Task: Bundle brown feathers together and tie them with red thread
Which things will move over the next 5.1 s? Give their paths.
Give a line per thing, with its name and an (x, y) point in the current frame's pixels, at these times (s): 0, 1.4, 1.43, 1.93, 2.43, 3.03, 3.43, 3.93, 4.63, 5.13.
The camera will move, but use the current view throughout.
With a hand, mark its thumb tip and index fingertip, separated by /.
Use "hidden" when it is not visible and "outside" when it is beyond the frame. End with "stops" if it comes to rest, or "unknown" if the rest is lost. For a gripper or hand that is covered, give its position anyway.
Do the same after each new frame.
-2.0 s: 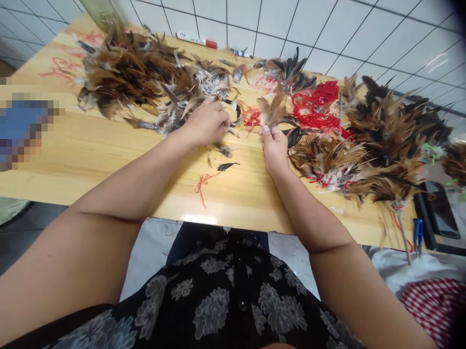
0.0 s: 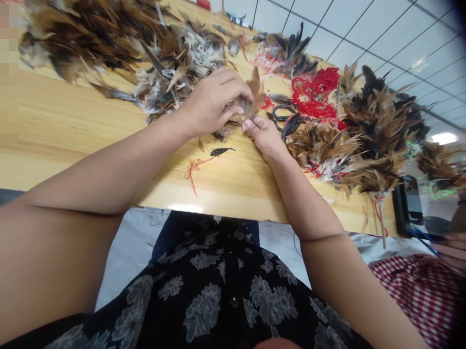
bunch of brown feathers: (252, 98) (258, 94) (257, 95) (252, 99) (256, 97) (269, 92) (267, 92) (253, 97) (250, 100) (261, 95)
left hand: (241, 114)/(244, 107) (234, 110)/(240, 116) (235, 110)/(241, 117) (242, 116)/(245, 117) (246, 113)/(237, 116) (203, 73)/(203, 76) (219, 77)/(214, 84) (240, 120)/(241, 125) (238, 121)/(236, 121) (228, 104)/(230, 105)
right hand: (230, 111)/(243, 130) (241, 106)/(248, 125) (241, 106)/(248, 126) (232, 117)/(242, 129) (233, 106)/(247, 126) (252, 110)/(254, 119) (242, 100)/(253, 119) (238, 110)/(249, 127) (223, 117)/(239, 130) (238, 106)/(249, 123)

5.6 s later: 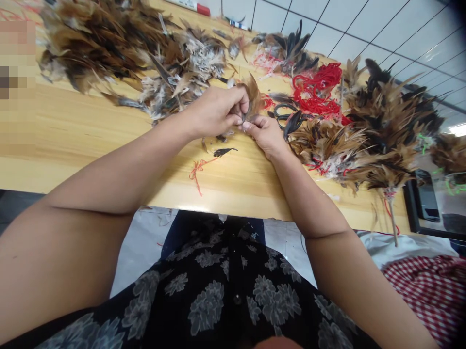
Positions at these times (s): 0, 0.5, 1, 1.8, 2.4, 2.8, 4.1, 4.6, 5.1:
bunch of brown feathers: (250, 101) (258, 95) (254, 99) (252, 98) (245, 102) (242, 95) (233, 91) (240, 97) (243, 101)
left hand: (235, 121)/(243, 115) (251, 117)/(239, 114) (260, 110)/(239, 109) (250, 121)/(236, 116) (248, 126)/(243, 120) (250, 115)/(239, 114) (255, 106)/(238, 108) (252, 120)/(245, 110) (255, 125)/(247, 111)
right hand: (226, 116)/(243, 130) (232, 107)/(250, 125) (226, 108)/(243, 125) (229, 111)/(250, 130) (242, 126)/(244, 133) (236, 124)/(237, 129) (231, 111)/(239, 125) (229, 118)/(243, 129) (233, 116)/(245, 131)

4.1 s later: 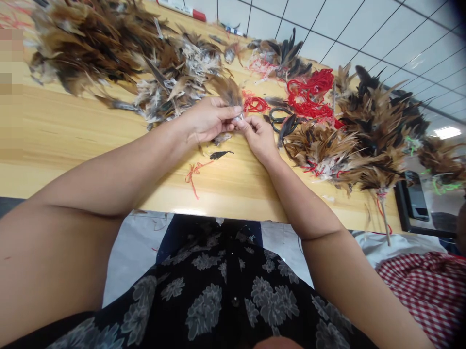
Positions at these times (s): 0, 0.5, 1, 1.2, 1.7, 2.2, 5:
bunch of brown feathers: (229, 95) (236, 101) (239, 105) (244, 105) (233, 96) (243, 104) (256, 99)
left hand: (251, 110)/(234, 112) (248, 124)/(240, 113) (250, 128)/(242, 115) (250, 130)/(243, 115) (251, 120)/(233, 118) (249, 127)/(244, 114) (236, 115)/(220, 110)
right hand: (226, 114)/(235, 129) (225, 122)/(238, 132) (229, 120)/(241, 134) (232, 120)/(241, 134) (227, 111)/(239, 130) (237, 124)/(243, 131) (233, 109)/(248, 126)

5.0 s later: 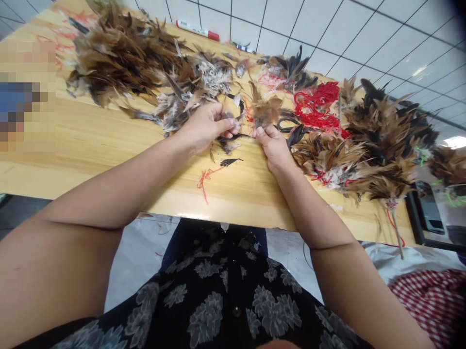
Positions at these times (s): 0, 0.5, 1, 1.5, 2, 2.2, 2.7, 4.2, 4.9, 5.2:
bunch of brown feathers: (265, 111) (258, 114) (256, 116) (265, 109) (258, 112) (260, 111) (259, 113) (252, 114) (252, 114) (244, 118)
left hand: (245, 125)/(231, 120) (247, 131)/(234, 127) (249, 134)/(236, 125) (247, 136)/(239, 126) (255, 133)/(241, 129) (252, 126)/(236, 123) (249, 122)/(233, 117) (247, 122)/(236, 115) (255, 135)/(240, 130) (256, 134)/(240, 132)
right hand: (243, 119)/(257, 135) (241, 130)/(249, 139) (236, 123)/(249, 138) (243, 128)/(256, 135) (242, 130)/(251, 138) (242, 129)/(252, 138) (240, 121)/(251, 137) (233, 124)/(245, 136) (234, 124)/(249, 140) (221, 131)/(243, 147)

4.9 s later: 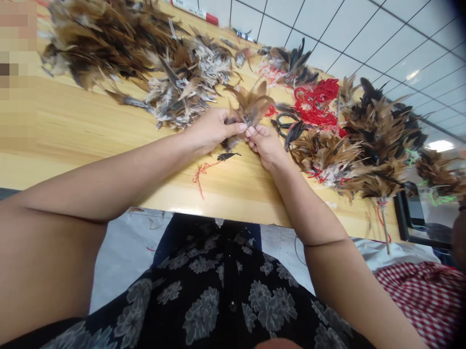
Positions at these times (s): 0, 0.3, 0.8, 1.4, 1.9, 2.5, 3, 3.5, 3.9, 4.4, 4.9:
bunch of brown feathers: (252, 107) (244, 111) (249, 107) (261, 103) (252, 105) (248, 108) (273, 102) (267, 103) (258, 106) (249, 107) (250, 106)
left hand: (254, 129)/(239, 123) (255, 129)/(238, 126) (254, 127)/(240, 119) (246, 131)/(238, 123) (248, 120)/(234, 114) (257, 126)/(236, 115) (238, 125)/(229, 120) (236, 147)/(228, 145) (238, 137)/(236, 132) (243, 122)/(236, 132) (236, 123)/(238, 128)
right hand: (232, 117)/(247, 135) (218, 123)/(240, 141) (230, 114)/(245, 137) (241, 107)/(251, 133) (235, 115)/(245, 136) (226, 120)/(241, 136) (242, 107)/(258, 126) (242, 105)/(254, 128) (238, 116)/(248, 133) (233, 121)/(243, 136) (226, 118)/(241, 135)

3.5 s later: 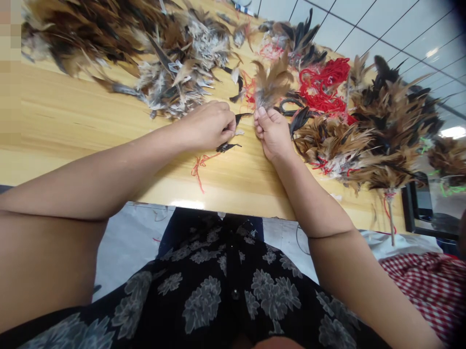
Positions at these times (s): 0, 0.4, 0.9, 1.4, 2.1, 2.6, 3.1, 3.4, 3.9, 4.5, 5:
bunch of brown feathers: (270, 87) (260, 91) (250, 92) (251, 91) (258, 89) (266, 88) (252, 91) (252, 91) (251, 92) (270, 86) (268, 87)
left hand: (236, 137)/(229, 135) (239, 126)/(236, 121) (243, 109)/(236, 121) (236, 111)/(239, 117) (247, 120)/(239, 98) (245, 118)/(233, 99) (258, 109)/(238, 101) (253, 111)/(236, 101) (249, 115)/(236, 101) (214, 83)/(201, 58) (198, 91)/(204, 92)
right hand: (242, 90)/(256, 116) (238, 102)/(249, 121) (233, 108)/(244, 125) (225, 105)/(242, 124) (232, 101)/(248, 123) (239, 95)/(251, 119) (232, 106)/(245, 123) (232, 108)/(244, 124) (227, 107)/(241, 124) (241, 92)/(256, 118) (240, 92)/(254, 120)

